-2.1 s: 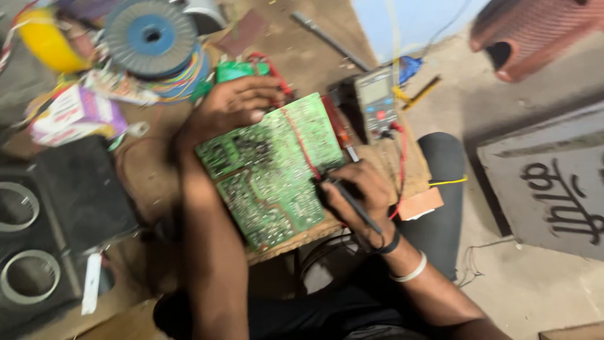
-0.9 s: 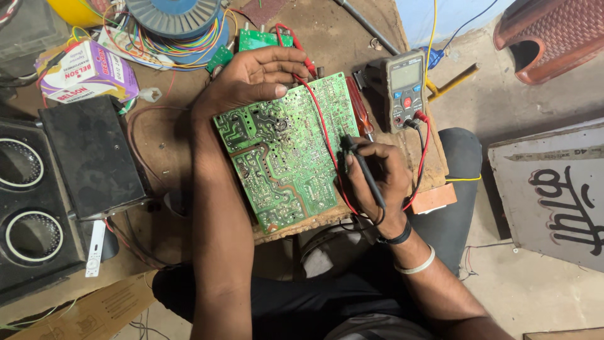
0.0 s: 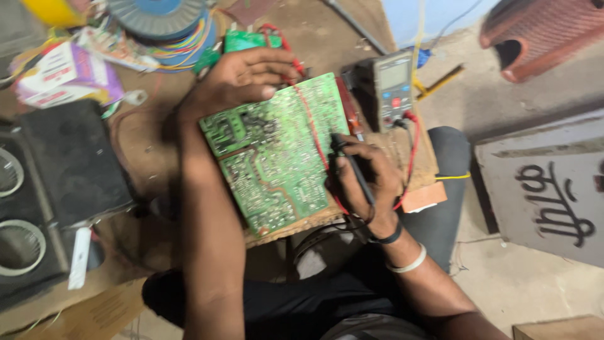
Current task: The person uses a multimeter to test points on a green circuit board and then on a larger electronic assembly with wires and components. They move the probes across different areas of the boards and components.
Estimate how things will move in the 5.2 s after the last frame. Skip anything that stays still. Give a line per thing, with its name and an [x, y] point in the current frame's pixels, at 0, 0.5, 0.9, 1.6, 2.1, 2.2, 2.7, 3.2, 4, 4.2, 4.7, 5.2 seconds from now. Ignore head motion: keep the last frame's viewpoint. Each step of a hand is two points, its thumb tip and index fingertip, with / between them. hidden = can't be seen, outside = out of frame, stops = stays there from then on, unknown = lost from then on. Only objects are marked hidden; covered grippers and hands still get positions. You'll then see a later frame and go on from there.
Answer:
green circuit board: [276, 152] [309, 140] [326, 143] [315, 139] [310, 139] stops
black multimeter probe: [357, 173] [395, 161] [407, 168] [370, 182] [370, 176] [371, 172] [366, 164] [365, 165] [370, 171] [362, 175] stops
left hand: [271, 95]/[293, 61] [309, 87]/[325, 56] [323, 91]/[336, 59] [313, 90]/[329, 58] [305, 91]/[321, 58] stops
right hand: [343, 158]/[350, 149] [381, 150]/[387, 142] [390, 159]/[395, 152] [353, 177]/[355, 170] [352, 166]/[356, 159] [352, 160]/[359, 155] [350, 157]/[357, 149] [349, 156]/[351, 152] [352, 162]/[357, 158] [346, 170]/[349, 164] [343, 170]/[342, 163] [342, 171]/[342, 164]

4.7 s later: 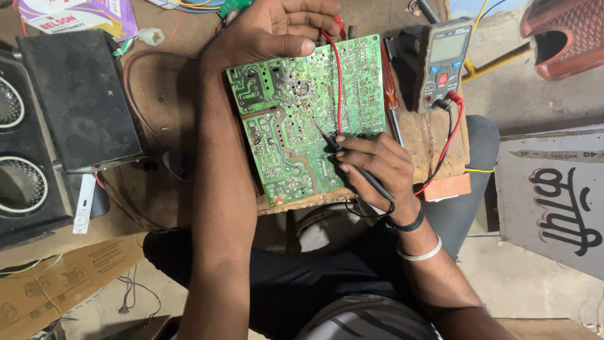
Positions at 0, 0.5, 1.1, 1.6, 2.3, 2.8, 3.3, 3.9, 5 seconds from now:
green circuit board: [307, 116] [308, 117] [309, 119] [311, 118] [309, 120] [309, 121] [308, 120] [308, 119] [322, 124]
black multimeter probe: [361, 170] [360, 170] [363, 173] [364, 172] [363, 173] [383, 175] [384, 170] [381, 167] [415, 174]
left hand: [308, 54]/[335, 13] [308, 56]/[335, 14] [312, 60]/[337, 16] [312, 59]/[336, 19] [312, 61]/[337, 19] [313, 62]/[337, 22] [312, 62]/[335, 29] [310, 60]/[333, 23] [329, 57]/[351, 19]
right hand: [343, 163]/[344, 155] [342, 164]/[344, 157] [345, 167]/[346, 159] [346, 165]/[347, 158] [344, 165]/[346, 158] [364, 159]/[370, 155] [369, 153]/[373, 149] [364, 152]/[369, 147] [398, 159]/[398, 153]

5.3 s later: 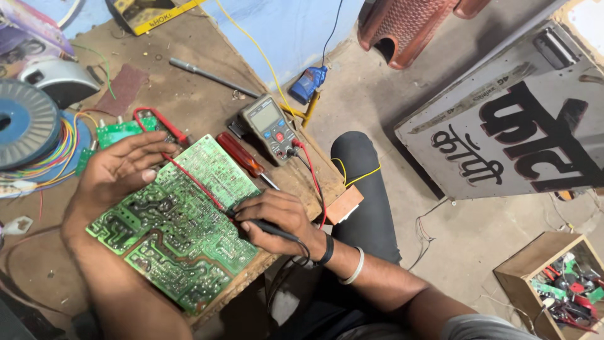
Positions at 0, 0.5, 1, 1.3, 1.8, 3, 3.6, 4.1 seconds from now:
green circuit board: [177, 223] [180, 221] [183, 221] [179, 222] [169, 225] [165, 225] stops
black multimeter probe: [264, 226] [265, 223] [262, 223] [255, 225] [247, 227] [238, 230] [234, 229] [233, 228]
left hand: [151, 174]/[162, 136] [151, 174]/[164, 135] [151, 174]/[162, 134] [145, 176]/[158, 136] [135, 182]/[152, 139] [133, 184]/[148, 141] stops
right hand: [243, 222]/[242, 216] [244, 221]/[242, 215] [242, 221]/[239, 215] [234, 222]/[235, 215] [228, 224]/[226, 217] [220, 227]/[220, 218] stops

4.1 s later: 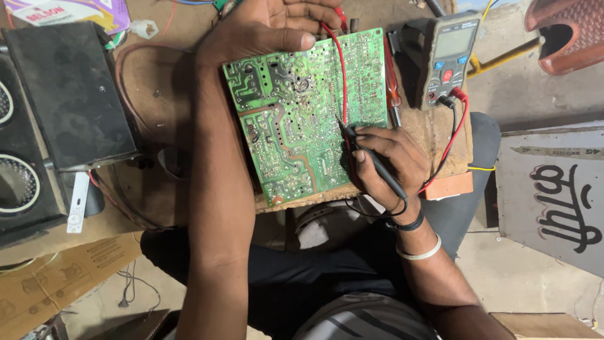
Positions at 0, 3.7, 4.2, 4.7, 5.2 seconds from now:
green circuit board: [307, 113] hidden hidden hidden [326, 102]
black multimeter probe: [374, 161] [366, 175] [366, 174] [372, 175] [417, 178]
right hand: [358, 148]/[364, 140] [345, 160]/[352, 155] [345, 159]/[353, 154] [351, 161]/[357, 156] [395, 161]/[394, 157]

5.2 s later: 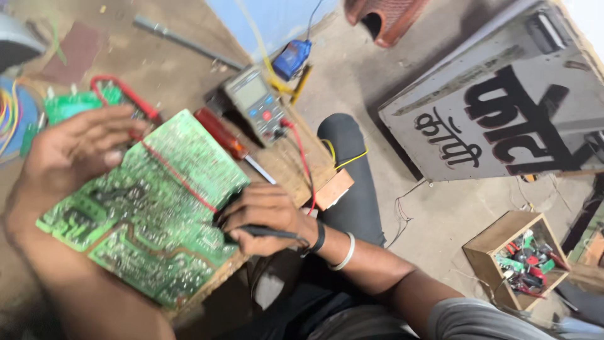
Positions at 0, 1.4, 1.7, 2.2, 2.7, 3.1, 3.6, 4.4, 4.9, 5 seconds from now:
green circuit board: [153, 210] [165, 210] [164, 212] [165, 214] [161, 212] [164, 210] [169, 210] [163, 209] stops
black multimeter probe: [261, 231] [270, 229] [272, 232] [269, 231] [269, 231] [271, 229] [277, 224] [278, 210] [266, 199] [265, 200]
right hand: [234, 229]/[231, 226] [249, 229]/[245, 226] [246, 229]/[243, 226] [243, 230]/[240, 225] [244, 230]/[241, 226] [248, 229]/[243, 224] [248, 219]/[248, 216] [251, 195]/[249, 191] [240, 181]/[240, 170] [237, 181]/[237, 170]

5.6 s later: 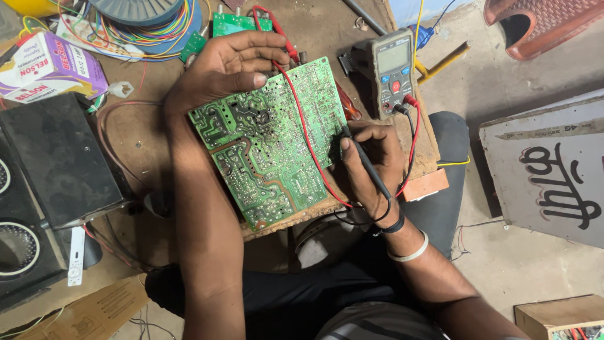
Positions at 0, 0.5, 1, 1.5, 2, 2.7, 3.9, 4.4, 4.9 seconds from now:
black multimeter probe: [366, 162] [377, 172] [384, 173] [388, 177] [384, 171] [381, 169] [386, 173] [387, 168] [382, 166]
right hand: [346, 141]/[360, 137] [354, 152]/[364, 150] [361, 151]/[372, 151] [361, 157]/[359, 154] [353, 153]/[353, 147] [353, 148]/[352, 145] [360, 150]/[359, 150] [364, 140]/[362, 139] [358, 140]/[358, 138]

